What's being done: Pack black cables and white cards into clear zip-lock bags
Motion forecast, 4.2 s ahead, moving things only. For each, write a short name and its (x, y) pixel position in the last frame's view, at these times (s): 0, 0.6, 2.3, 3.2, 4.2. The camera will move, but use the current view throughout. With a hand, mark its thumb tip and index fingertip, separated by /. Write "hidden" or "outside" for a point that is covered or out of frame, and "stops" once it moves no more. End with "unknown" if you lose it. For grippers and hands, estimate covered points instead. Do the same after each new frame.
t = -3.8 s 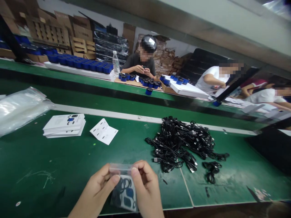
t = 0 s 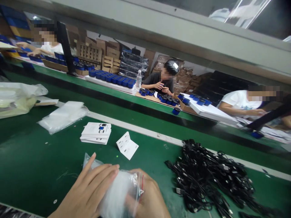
large clear pack of zip-lock bags: (114, 191) (119, 185) (46, 135) (69, 130) (69, 130)
stack of small clear zip-lock bags: hidden hidden (144, 183) (134, 192) (135, 188)
bunch of folded white cards: (127, 145) (127, 145) (127, 145) (128, 145) (147, 150)
left hand: (99, 186)/(119, 173) (105, 189)/(123, 166) (54, 138)/(52, 124) (125, 142)/(124, 133) (134, 166)/(134, 170)
right hand: (128, 194)/(124, 190) (126, 198)/(127, 182) (149, 181)/(152, 179) (153, 196)/(152, 182) (152, 204)/(149, 190)

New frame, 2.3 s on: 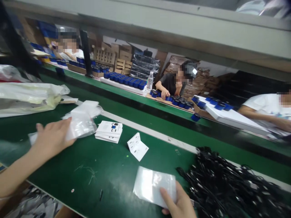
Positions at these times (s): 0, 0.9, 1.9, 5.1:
large clear pack of zip-lock bags: (68, 129) (93, 125) stops
stack of small clear zip-lock bags: (154, 187) (145, 193) (148, 189) (155, 183)
bunch of folded white cards: (137, 147) (138, 145) (157, 152) (154, 151)
left hand: (73, 132)/(72, 120) (135, 142)/(134, 133) (143, 167)/(143, 172) (133, 173)/(127, 186)
right hand: (159, 186)/(162, 183) (163, 202)/(162, 187) (161, 210)/(159, 195) (153, 146)/(152, 147)

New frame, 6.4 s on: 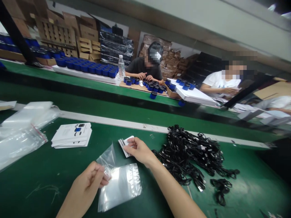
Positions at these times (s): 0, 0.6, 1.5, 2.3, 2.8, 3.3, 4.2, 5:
stack of small clear zip-lock bags: (121, 187) (121, 187) (121, 187) (121, 187) (130, 182) (129, 187) stops
small clear zip-lock bag: (106, 161) (99, 153) (103, 153) (116, 161) (113, 164) (111, 166) stops
single folded white printed card: hidden (106, 181) (116, 178) (117, 164) (114, 165) (111, 166) (109, 167) (110, 169)
coiled black USB cable: hidden hidden hidden hidden hidden (162, 157) (130, 174) (123, 179)
left hand: (105, 165)/(105, 175) (99, 158)/(96, 168) (109, 169)/(108, 172) (117, 183)/(117, 184) unknown
right hand: (124, 147)/(126, 142) (114, 188)/(112, 199) (123, 190)/(117, 193) (125, 183)/(120, 186) (133, 177)/(131, 169) (167, 162)/(164, 160) (139, 182)/(141, 183) (134, 189)/(129, 189)

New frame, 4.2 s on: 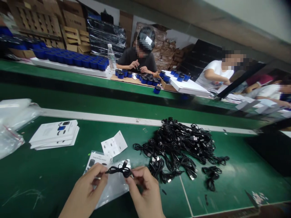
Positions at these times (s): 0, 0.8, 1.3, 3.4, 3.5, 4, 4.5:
small clear zip-lock bag: (97, 165) (98, 166) (103, 163) (96, 185) (99, 187) (99, 191) (103, 190)
single folded white printed card: (97, 166) (97, 168) (102, 166) hidden hidden (100, 199) (105, 193)
coiled black USB cable: (120, 171) (111, 177) (109, 173) (93, 193) (92, 192) (94, 200) (97, 197)
left hand: (108, 173)/(107, 178) (106, 175)/(104, 181) (105, 176)/(105, 180) (105, 174)/(100, 183) (105, 174)/(100, 182) (110, 178)/(107, 182) (104, 167)/(117, 167)
right hand: (128, 179)/(129, 180) (122, 187)/(116, 187) (120, 178)/(113, 181) (112, 176)/(112, 176) (114, 171)/(111, 179) (115, 175)/(112, 169) (116, 174)/(119, 179)

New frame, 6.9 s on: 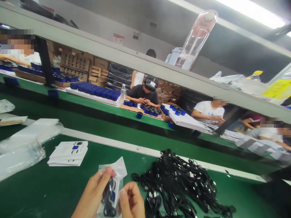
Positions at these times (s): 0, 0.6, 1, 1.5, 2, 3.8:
stack of small clear zip-lock bags: (115, 206) (115, 206) (115, 206) (115, 206) hidden (107, 209)
small clear zip-lock bag: (109, 193) (116, 200) (119, 201) (121, 199) (120, 200) hidden
single folded white printed card: (110, 196) (117, 204) (120, 205) (120, 205) (120, 205) hidden
coiled black USB cable: (109, 197) (115, 203) (119, 203) (119, 206) (117, 205) hidden
left hand: (113, 168)/(114, 176) (118, 178)/(115, 192) (112, 186)/(110, 197) (121, 185)/(122, 189) (121, 183)/(119, 193) unknown
right hand: (122, 190)/(118, 193) (130, 181)/(128, 189) (132, 184)/(129, 193) (128, 189)/(121, 191) (130, 191)/(125, 199) outside/(110, 208)

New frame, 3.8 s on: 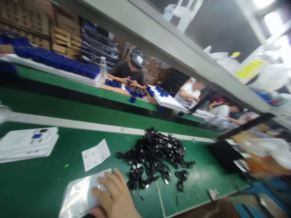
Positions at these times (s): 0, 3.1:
stack of small clear zip-lock bags: (85, 194) (92, 188)
right hand: (91, 210)/(92, 190) (60, 208)/(38, 212)

